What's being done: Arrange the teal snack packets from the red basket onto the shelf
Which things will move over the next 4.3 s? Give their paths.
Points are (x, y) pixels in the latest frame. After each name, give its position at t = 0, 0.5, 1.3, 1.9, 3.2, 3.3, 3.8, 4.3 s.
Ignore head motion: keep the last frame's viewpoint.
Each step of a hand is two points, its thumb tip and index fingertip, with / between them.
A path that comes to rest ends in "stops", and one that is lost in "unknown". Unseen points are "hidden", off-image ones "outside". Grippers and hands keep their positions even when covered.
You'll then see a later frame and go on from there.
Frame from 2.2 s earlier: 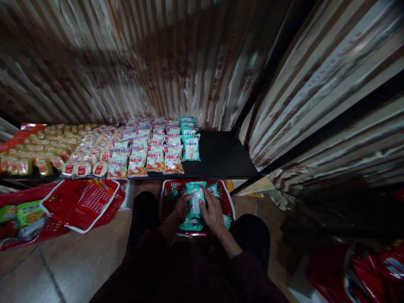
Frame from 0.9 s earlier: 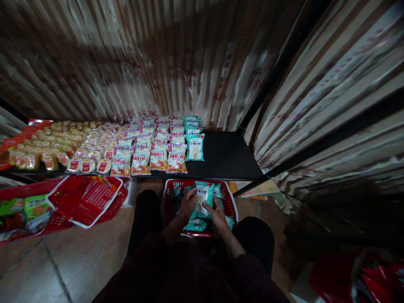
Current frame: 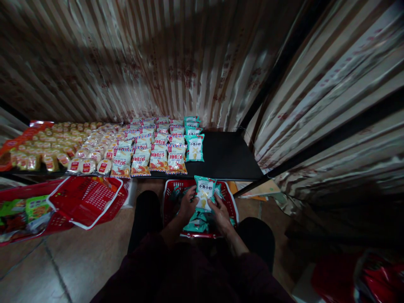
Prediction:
teal snack packet: (205, 194) (206, 186) (203, 159) (199, 156) stops
left hand: (197, 199)/(196, 187) (199, 192)/(199, 185) (196, 167)/(196, 159) (195, 166)/(193, 156) (194, 166)/(193, 155) (194, 166)/(193, 155) (194, 168)/(194, 157) (187, 205)/(192, 199)
right hand: (209, 199)/(212, 191) (211, 192)/(211, 184) (205, 164)/(207, 157) (202, 162)/(204, 156) (200, 157)/(201, 151) (200, 157)/(202, 151) (202, 160)/(209, 154) (210, 193)/(208, 190)

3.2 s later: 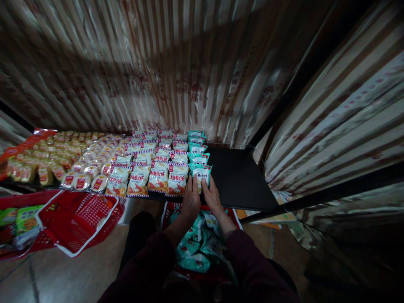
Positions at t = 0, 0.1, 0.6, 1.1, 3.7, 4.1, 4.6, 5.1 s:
left hand: (196, 190)/(196, 176) (197, 190)/(196, 176) (197, 193)/(197, 179) (187, 236)/(193, 228) (186, 235)/(183, 222) (194, 231)/(191, 221) (196, 228)/(191, 216) (197, 225)/(192, 215)
right hand: (204, 180)/(205, 172) (204, 180)/(206, 172) (206, 184)/(215, 176) (214, 223)/(213, 218) (197, 226)/(197, 222) (203, 222)/(203, 218) (206, 219)/(206, 216) (207, 214)/(206, 212)

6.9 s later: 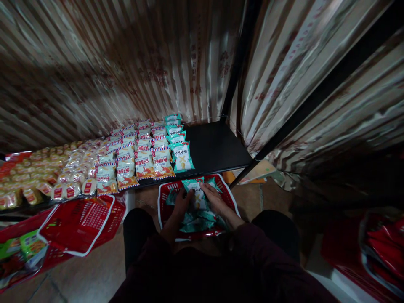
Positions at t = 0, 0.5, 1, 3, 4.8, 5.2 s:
teal snack packet: (196, 194) (195, 194) (196, 194) (192, 198) (203, 204) (197, 202)
left hand: (193, 190)/(192, 189) (190, 190)/(191, 190) (193, 197)/(191, 195) (197, 202)/(193, 198) (199, 203)/(200, 197) (197, 200)/(193, 195)
right hand: (201, 183)/(200, 188) (200, 187)/(198, 192) (201, 187)/(199, 191) (200, 193)/(198, 193) unknown

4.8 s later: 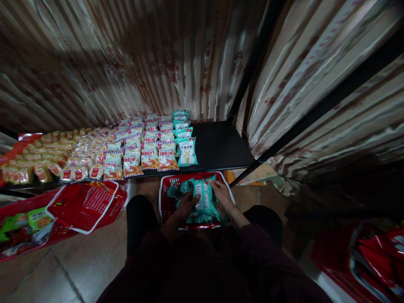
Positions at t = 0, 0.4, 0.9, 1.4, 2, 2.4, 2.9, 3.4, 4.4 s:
teal snack packet: (203, 198) (198, 196) (198, 192) (200, 191) (206, 190) (213, 181) (215, 152) (212, 139) (206, 123)
left hand: (200, 196)/(201, 192) (198, 194)/(194, 189) (195, 194)/(194, 188) (197, 198)/(196, 189) (203, 196)/(199, 189) (206, 188)/(204, 179) (209, 163)/(205, 156) (208, 150)/(204, 144) (207, 133)/(201, 130)

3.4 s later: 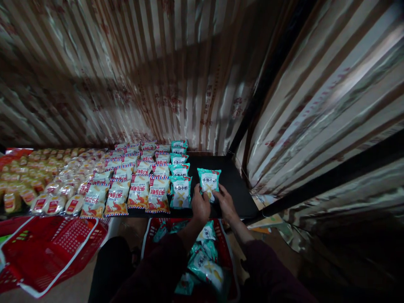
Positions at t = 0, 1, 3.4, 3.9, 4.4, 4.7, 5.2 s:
teal snack packet: (209, 183) (203, 163) (195, 150) stops
left hand: (204, 193)/(200, 184) (204, 170)/(198, 165) (204, 157)/(204, 154) (199, 157)/(201, 158) (207, 167)/(207, 165) (201, 215)/(209, 209) (191, 247)/(196, 246)
right hand: (213, 191)/(214, 182) (207, 168)/(208, 164) (199, 156)/(200, 154) (199, 158)/(199, 154) (208, 168)/(208, 161) (216, 191)/(215, 186) (215, 235)/(212, 227)

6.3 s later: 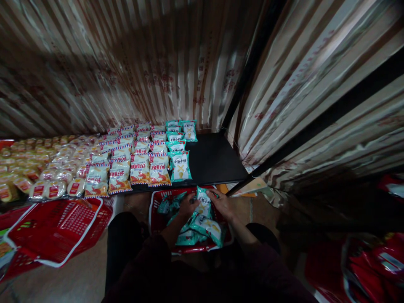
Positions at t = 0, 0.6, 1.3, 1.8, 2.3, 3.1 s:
teal snack packet: (203, 203) (202, 205) (201, 208) (199, 210) (199, 209) (197, 214)
left hand: (199, 201)/(198, 196) (203, 204)/(202, 203) (201, 210)/(201, 204) (194, 210)/(197, 209) (193, 212)/(193, 210) (196, 212)/(197, 211)
right hand: (207, 192)/(206, 192) (211, 192)/(208, 188) (207, 197)/(203, 193) (202, 206)/(202, 198) (200, 209)/(200, 200) (204, 207)/(200, 201)

